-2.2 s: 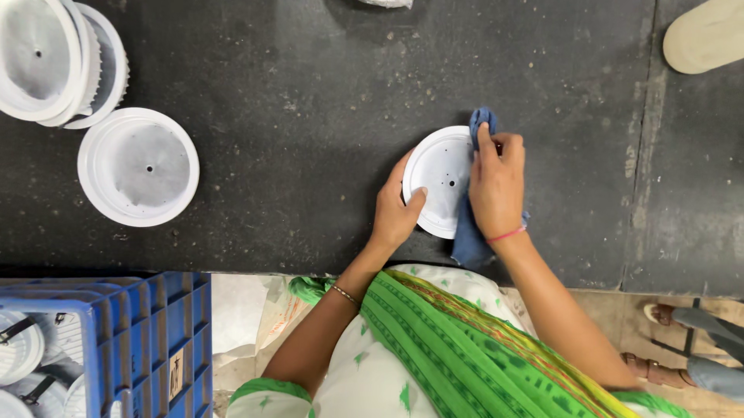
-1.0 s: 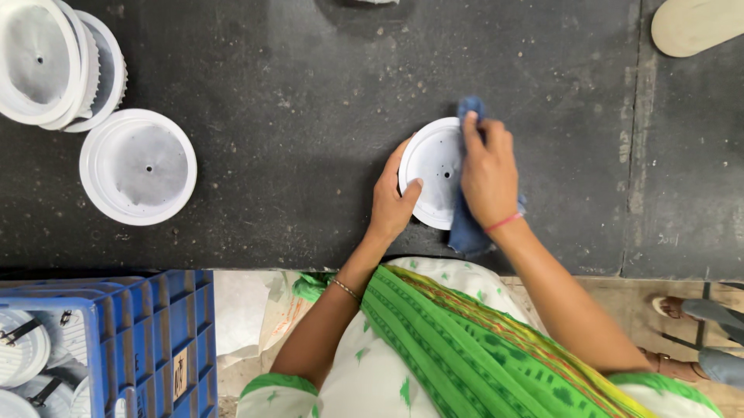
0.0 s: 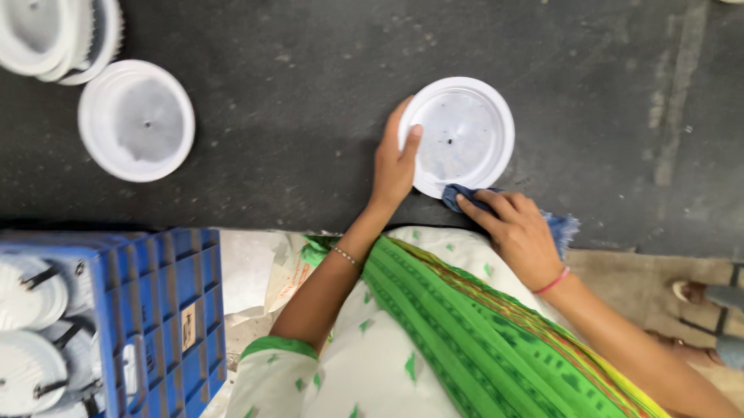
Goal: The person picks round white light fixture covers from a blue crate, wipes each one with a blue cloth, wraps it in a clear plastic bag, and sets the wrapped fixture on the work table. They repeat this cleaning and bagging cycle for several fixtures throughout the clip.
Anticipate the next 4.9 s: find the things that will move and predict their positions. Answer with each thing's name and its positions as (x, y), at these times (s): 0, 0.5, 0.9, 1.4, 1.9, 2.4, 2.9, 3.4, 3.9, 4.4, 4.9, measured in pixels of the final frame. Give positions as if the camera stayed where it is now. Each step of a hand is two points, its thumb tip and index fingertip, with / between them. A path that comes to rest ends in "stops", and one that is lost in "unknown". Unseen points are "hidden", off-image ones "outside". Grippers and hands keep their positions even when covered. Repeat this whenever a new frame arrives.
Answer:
round white light fixture cover: (456, 137) (453, 142) (451, 139) (453, 133) (454, 121) (456, 124) (538, 70) stops
round white light fixture cover: (136, 121) (136, 121) (136, 121) (136, 121) (136, 121) (136, 121) (136, 121) (171, 118) (365, 142) (378, 142) (381, 152)
blue cloth: (506, 215) (536, 123) (526, 208) (506, 235) (485, 191) (513, 155) (502, 191) (439, 210) (405, 175) (360, 156) (358, 170)
left hand: (418, 128)/(411, 100) (411, 130)/(407, 105) (406, 128)/(405, 104) (396, 151)/(390, 123) (402, 176)/(397, 140) (417, 160)/(400, 139) (458, 123)/(446, 84) (238, 142)/(228, 116) (340, 157)/(292, 133) (354, 163)/(324, 138) (352, 162)/(330, 141)
right hand: (491, 229)/(462, 198) (514, 118)/(493, 96) (499, 201)/(486, 170) (480, 230)/(460, 204) (433, 184)/(409, 158) (494, 104)/(488, 75) (519, 155)/(510, 138) (449, 162)/(438, 144) (417, 113)/(412, 86) (371, 118)/(348, 86) (375, 126)/(349, 96)

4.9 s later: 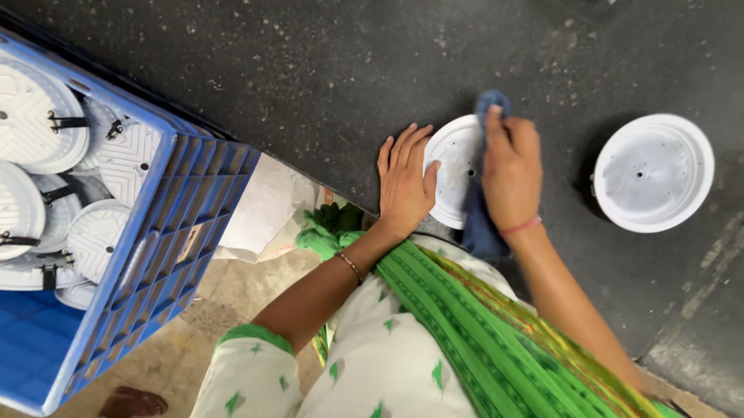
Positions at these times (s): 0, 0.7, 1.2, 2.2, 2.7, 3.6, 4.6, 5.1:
round white light fixture cover: (473, 172) (479, 164) (474, 163) (543, 94) stops
blue cloth: (485, 186) (486, 228) (536, 223) (674, 278) stops
clear plastic bag: hidden hidden hidden hidden hidden hidden (386, 167) (453, 151)
left hand: (435, 166)/(427, 137) (449, 132)/(446, 102) (440, 133)/(441, 110) (466, 116)/(430, 84) (270, 229)/(270, 225) (290, 200)/(283, 187) (334, 146)/(331, 126) (375, 124)/(382, 105)
right hand: (488, 148)/(485, 112) (454, 238)/(436, 207) (531, 194)/(524, 168) (715, 267)/(743, 255) (446, 220)/(440, 207) (408, 229)/(413, 197) (459, 204)/(455, 180) (534, 201)/(522, 192)

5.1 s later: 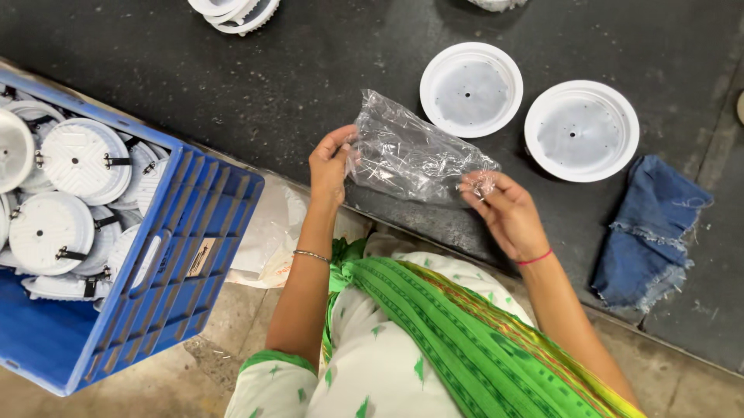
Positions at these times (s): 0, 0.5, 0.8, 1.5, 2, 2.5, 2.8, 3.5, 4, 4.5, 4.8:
round white light fixture cover: (471, 89) (471, 89) (471, 89) (471, 89) (471, 89) (473, 92) (481, 75) (476, 191) (448, 163) (430, 147) (428, 148)
clear plastic bag: (413, 153) (420, 162) (425, 163) (382, 151) (374, 156) (372, 146) (371, 146) (391, 141) (445, 144) (436, 151) (437, 153)
left hand: (349, 145)/(353, 129) (366, 148)/(363, 141) (378, 158)/(370, 152) (314, 156)/(311, 154) (379, 143)/(373, 114) (430, 197)/(409, 140) (418, 169)/(419, 136) (465, 158)/(457, 134) (490, 195)/(493, 159) (422, 217)/(437, 133) (419, 221)/(458, 159)
right hand: (488, 182)/(477, 176) (421, 217)/(435, 142) (411, 180)/(404, 164) (365, 174)/(379, 125) (397, 192)/(392, 165) (464, 148)/(463, 133) (484, 113)/(485, 96) (505, 219)/(497, 198) (473, 197)/(462, 182) (445, 192)/(443, 180) (460, 223)/(455, 207)

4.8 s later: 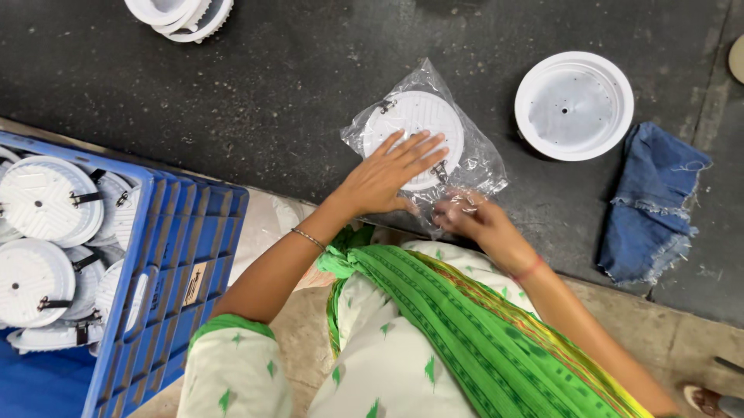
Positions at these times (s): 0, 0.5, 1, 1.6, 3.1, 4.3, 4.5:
round white light fixture cover: (413, 139) (420, 130) (468, 204) (483, 209) (494, 220) (484, 220) (488, 218)
clear plastic bag: (423, 144) (428, 131) (472, 174) (486, 187) (497, 203) (484, 213) (489, 212)
left hand: (413, 217)/(446, 149) (431, 165)/(450, 156) (443, 135)/(454, 140) (476, 136)/(484, 133) (494, 205)/(503, 169) (481, 193)/(495, 189) (485, 204)/(493, 190)
right hand: (455, 214)/(448, 196) (507, 209)/(496, 199) (532, 157)/(505, 149) (517, 202)/(494, 175) (504, 192)/(504, 179) (502, 187)/(505, 174) (502, 186)/(503, 172)

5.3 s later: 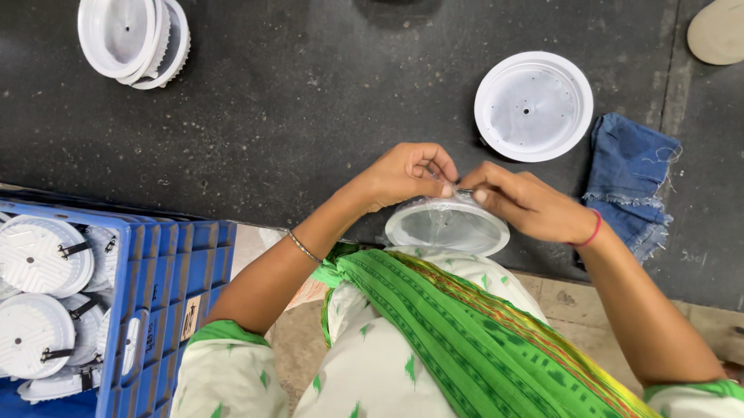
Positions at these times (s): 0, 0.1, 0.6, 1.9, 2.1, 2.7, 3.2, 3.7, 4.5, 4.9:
round white light fixture cover: (448, 226) (447, 224) (447, 219) outside stops
blue cloth: (630, 186) (630, 186) (630, 186) (630, 186) (630, 186) (630, 186) (630, 186) (630, 198) (585, 153) (553, 114)
clear plastic bag: (448, 221) (447, 218) (447, 213) (285, 6) stops
left hand: (447, 193)/(451, 178) (448, 189)/(451, 176) (449, 164)/(443, 147) outside outside (384, 19)/outside (433, 62)/(428, 8) (455, 150)/(446, 124) (494, 138)/(481, 92) (497, 141)/(482, 96)
right hand: (474, 202)/(462, 188) (469, 214)/(461, 192) (466, 202)/(467, 184) (466, 201)/(457, 191) (469, 205)/(461, 193) (524, 196)/(519, 184) (639, 191)/(640, 183) (604, 156)/(627, 133) (578, 103)/(584, 76) (507, 109)/(498, 77)

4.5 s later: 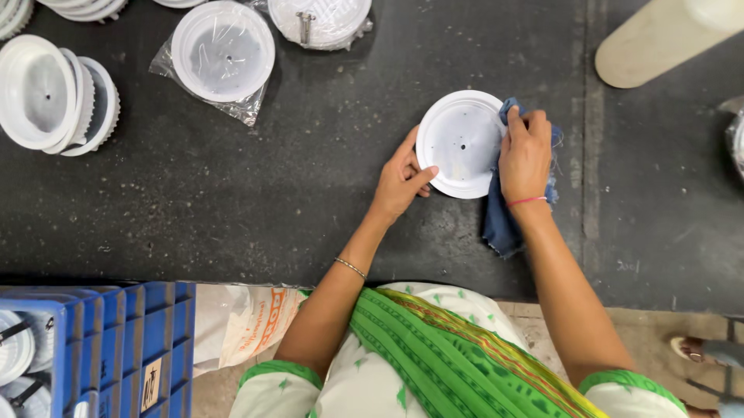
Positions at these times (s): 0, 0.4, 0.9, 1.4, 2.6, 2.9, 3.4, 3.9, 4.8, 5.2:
round white light fixture cover: (467, 144) (466, 142) (465, 139) (473, 143) (440, 166) stops
blue cloth: (515, 183) (480, 155) (475, 162) (544, 206) (558, 206) (530, 224) stops
white sack with orange print: (242, 323) (242, 323) (242, 323) (242, 323) (242, 323) (242, 323) (256, 307) (277, 339) (204, 344) (157, 388)
left hand: (436, 170)/(420, 126) (439, 173)/(422, 129) (437, 176)/(419, 127) (438, 171)/(423, 125) (406, 191)/(371, 161) (247, 276)/(243, 276) (311, 299)/(301, 286) (306, 322)/(304, 318) (224, 355)/(210, 347) (114, 328)/(60, 305)
right hand: (509, 130)/(510, 106) (444, 143)/(431, 115) (444, 169)/(421, 145) (523, 178)/(509, 152) (556, 171)/(564, 152) (385, 203)/(379, 194) (286, 307)/(274, 297) (289, 286)/(280, 278) (263, 318)/(232, 292) (242, 237)/(242, 233)

